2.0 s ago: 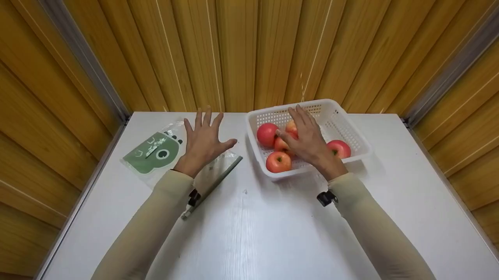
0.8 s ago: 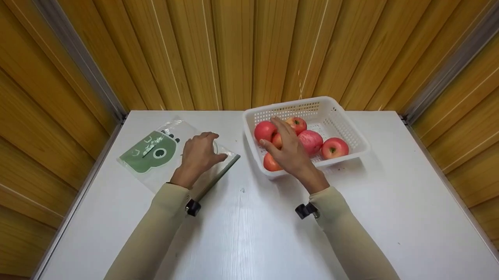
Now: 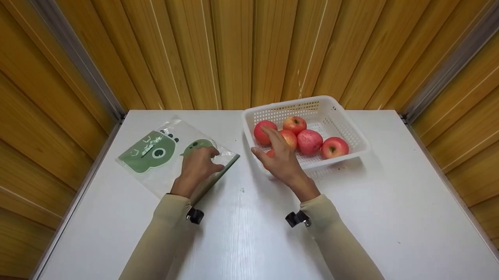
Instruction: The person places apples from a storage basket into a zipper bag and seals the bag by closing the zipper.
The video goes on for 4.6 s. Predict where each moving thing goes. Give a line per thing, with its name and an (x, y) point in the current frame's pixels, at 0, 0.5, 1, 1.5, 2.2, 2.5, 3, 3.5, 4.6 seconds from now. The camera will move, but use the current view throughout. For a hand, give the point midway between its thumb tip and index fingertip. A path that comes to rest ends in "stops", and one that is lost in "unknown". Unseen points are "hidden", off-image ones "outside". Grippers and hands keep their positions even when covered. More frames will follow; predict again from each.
clear zipper bag with green print: (175, 160) (175, 160) (176, 160) (177, 159) (179, 156) (179, 154) (180, 153) (179, 154) (196, 153)
left hand: (225, 162) (224, 169) (218, 177) (218, 178) (219, 164) (219, 160) (218, 155) (218, 154) (192, 139)
right hand: (260, 141) (253, 146) (248, 150) (247, 151) (243, 152) (239, 156) (231, 160) (229, 156) (233, 153)

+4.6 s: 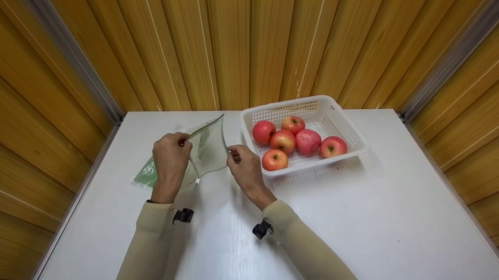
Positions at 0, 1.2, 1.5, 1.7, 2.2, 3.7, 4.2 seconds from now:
clear zipper bag with green print: (195, 156) (184, 162) (185, 161) (188, 157) (191, 157) (196, 156) (196, 155)
left hand: (190, 141) (158, 142) (162, 141) (167, 141) (181, 139) (193, 139) (193, 138)
right hand: (232, 155) (245, 152) (246, 151) (243, 151) (242, 148) (281, 133) (282, 135)

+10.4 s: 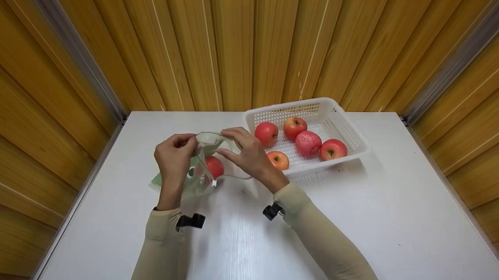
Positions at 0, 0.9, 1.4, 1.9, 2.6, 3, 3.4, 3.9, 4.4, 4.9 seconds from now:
orange-red apple: (278, 161) (278, 161) (278, 161) (278, 161) (274, 162) (277, 158) (277, 157) (276, 146) (273, 139) (266, 135)
right hand: (224, 145) (249, 137) (262, 136) (269, 148) (272, 161) (274, 161) (273, 160) (274, 147) (272, 139) (266, 136)

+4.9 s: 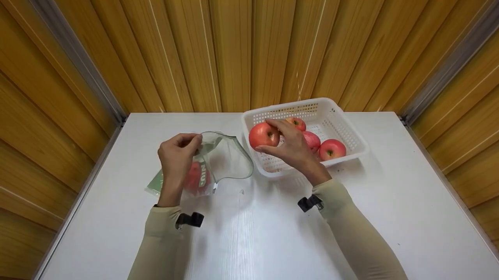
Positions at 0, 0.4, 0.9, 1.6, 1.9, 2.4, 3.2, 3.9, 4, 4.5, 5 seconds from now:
orange-red apple: (264, 137) (256, 139) (246, 144) (234, 149) (232, 151) (221, 171) stops
right hand: (264, 137) (257, 140) (246, 144) (235, 150) (232, 152) (233, 152) (251, 147) (275, 141) (278, 140) (292, 136) (302, 137)

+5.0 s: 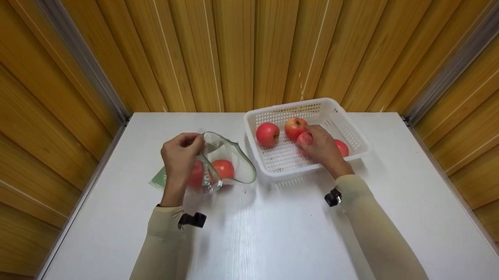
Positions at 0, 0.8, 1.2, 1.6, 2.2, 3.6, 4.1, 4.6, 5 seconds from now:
pink streaked apple: (307, 142) (304, 144) (302, 145) (301, 144) (300, 141) (286, 134) (266, 138) (252, 146) (244, 151)
right hand: (304, 137) (305, 143) (302, 146) (302, 144) (302, 142) (287, 136) (269, 141) (255, 150) (247, 154)

